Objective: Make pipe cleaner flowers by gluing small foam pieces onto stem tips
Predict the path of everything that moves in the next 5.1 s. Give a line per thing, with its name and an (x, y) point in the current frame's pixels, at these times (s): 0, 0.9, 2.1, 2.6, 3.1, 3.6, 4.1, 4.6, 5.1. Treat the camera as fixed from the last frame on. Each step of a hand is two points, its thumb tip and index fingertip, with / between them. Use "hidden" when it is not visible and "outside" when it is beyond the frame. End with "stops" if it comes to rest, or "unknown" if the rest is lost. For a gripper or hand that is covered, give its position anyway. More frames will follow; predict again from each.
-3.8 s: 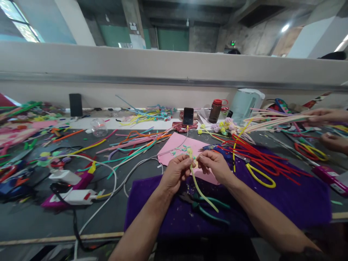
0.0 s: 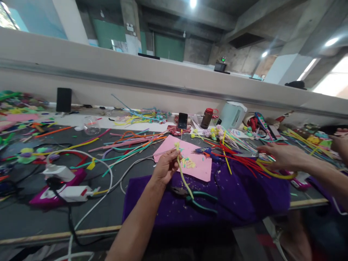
yellow-green pipe cleaner flower: (182, 175) (178, 175) (181, 183) (181, 187) (181, 190) (179, 191) (181, 192) (182, 189) (178, 193)
scissors with yellow and red handles: (261, 161) (204, 162) (219, 150) (215, 154) (213, 157) (212, 157) (216, 152) (211, 155) (209, 157)
left hand: (181, 153)/(179, 154) (181, 154)/(181, 154) (199, 166)/(196, 168) (197, 165)/(196, 170) (197, 166)/(197, 172) (199, 167)/(197, 172) (199, 165)/(200, 172) (197, 163)/(199, 170) (200, 166)/(194, 165)
right hand: (268, 163)/(259, 149) (202, 172)/(195, 154) (209, 160)/(207, 145) (205, 166)/(202, 148) (204, 169)/(201, 151) (203, 166)/(200, 150) (207, 162)/(202, 148) (203, 164)/(199, 150) (200, 167)/(197, 152)

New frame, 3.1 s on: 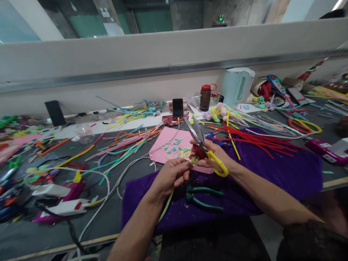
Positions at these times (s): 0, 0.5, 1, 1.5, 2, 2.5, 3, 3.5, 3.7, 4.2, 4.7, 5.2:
yellow-green pipe cleaner flower: (171, 196) (169, 197) (170, 200) (175, 193) (171, 198) (171, 194) (167, 191) (170, 194) (170, 193) (171, 194) (170, 194) (174, 202)
scissors with yellow and red handles: (206, 150) (205, 150) (209, 143) (204, 147) (202, 150) (203, 150) (195, 161) (192, 161) (192, 161) (192, 161) (200, 154) (199, 151)
left hand: (191, 163)/(192, 169) (192, 163)/(192, 168) (192, 161)/(194, 169) (192, 157)/(195, 165) (195, 161)/(189, 159) (188, 159)/(185, 156) (174, 152)/(173, 152) (176, 153)/(175, 153) (176, 154)/(175, 153) (176, 154)/(174, 154) (179, 156)/(176, 154) (196, 168)/(191, 166)
right hand: (198, 166)/(192, 143) (197, 162)/(193, 142) (201, 156)/(194, 139) (198, 159)/(192, 142) (195, 162)/(190, 145) (196, 158)/(194, 142) (190, 168)/(187, 148) (190, 168)/(187, 150) (190, 168)/(187, 150) (191, 167)/(187, 151) (191, 162)/(190, 148) (191, 162)/(189, 149)

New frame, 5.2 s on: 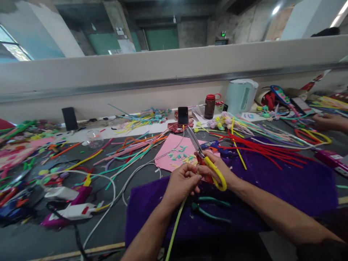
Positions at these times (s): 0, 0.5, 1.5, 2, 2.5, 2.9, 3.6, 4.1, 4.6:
yellow-green pipe cleaner flower: (181, 210) (179, 211) (182, 203) (179, 207) (176, 202) (176, 201) (177, 205) (179, 208) (182, 200)
scissors with yellow and red handles: (206, 159) (206, 160) (207, 160) (207, 162) (213, 149) (210, 160) stops
left hand: (203, 176)/(198, 173) (202, 175)/(198, 174) (198, 167)/(201, 177) (202, 172)/(199, 176) (193, 165)/(190, 170) (192, 165)/(190, 168) (198, 170)/(194, 172) (197, 173)/(197, 174) (200, 170)/(199, 171)
right hand: (199, 169)/(195, 156) (197, 171)/(195, 157) (201, 169)/(198, 151) (200, 171)/(197, 153) (210, 153)/(210, 139) (215, 163)/(209, 152) (207, 165)/(203, 162) (199, 172)/(196, 168) (202, 170)/(198, 167)

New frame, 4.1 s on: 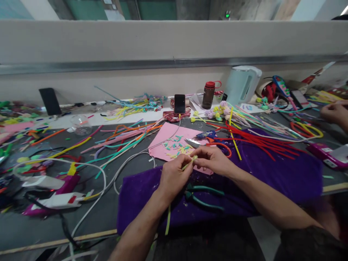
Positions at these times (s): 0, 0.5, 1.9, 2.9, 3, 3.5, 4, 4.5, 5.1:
yellow-green pipe cleaner flower: (171, 199) (175, 190) (171, 188) (171, 192) (170, 192) (172, 192) (171, 193) (174, 188) (176, 180)
left hand: (192, 164)/(192, 164) (195, 161)/(194, 162) (186, 156)/(184, 158) (188, 157)/(186, 161) (189, 158)/(186, 161) (192, 161)/(190, 165) (194, 164)/(190, 167) (191, 159)/(188, 162) (190, 157)/(185, 160)
right hand: (194, 163)/(191, 159) (197, 161)/(193, 158) (199, 159)/(196, 156) (199, 156)/(196, 158) (199, 156)/(196, 158) (197, 162)/(191, 154) (195, 165)/(192, 161) (201, 150)/(201, 154) (209, 149)/(208, 151)

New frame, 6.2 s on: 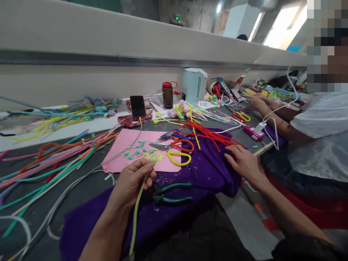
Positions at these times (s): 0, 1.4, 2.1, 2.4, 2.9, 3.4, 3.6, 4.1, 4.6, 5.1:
yellow-green pipe cleaner flower: (139, 197) (134, 209) (133, 210) (133, 211) (134, 210) (134, 208) (134, 207) (136, 208) stops
left hand: (156, 164)/(152, 167) (156, 168)/(153, 172) (157, 170)/(154, 174) (158, 170)/(154, 176) (159, 169)/(158, 175) (155, 167)/(153, 172) (155, 167)/(153, 171) stops
right hand: (227, 155)/(225, 149) (159, 172)/(150, 163) (159, 172)/(151, 165) (158, 172)/(156, 169) (159, 171)/(157, 168) (162, 154)/(156, 152) (161, 167)/(152, 161) (159, 171)/(156, 168) (162, 166)/(153, 158) (158, 166)/(156, 164)

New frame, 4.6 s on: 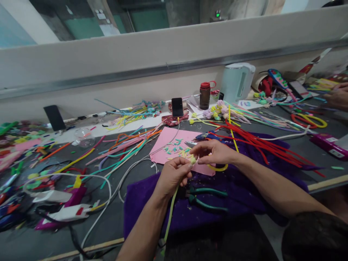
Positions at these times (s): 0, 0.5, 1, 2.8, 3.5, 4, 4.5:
yellow-green pipe cleaner flower: (175, 196) (175, 198) (175, 199) (167, 193) (170, 195) stops
scissors with yellow and red handles: (206, 152) (206, 152) (206, 152) hidden (212, 163) stops
left hand: (193, 164)/(190, 166) (194, 164)/(190, 166) (194, 165)/(191, 167) (179, 159)/(177, 159) (189, 167)/(185, 166) (190, 169)/(187, 170) (188, 173)/(185, 168)
right hand: (199, 165)/(190, 155) (194, 164)/(192, 161) (194, 164)/(191, 164) unknown

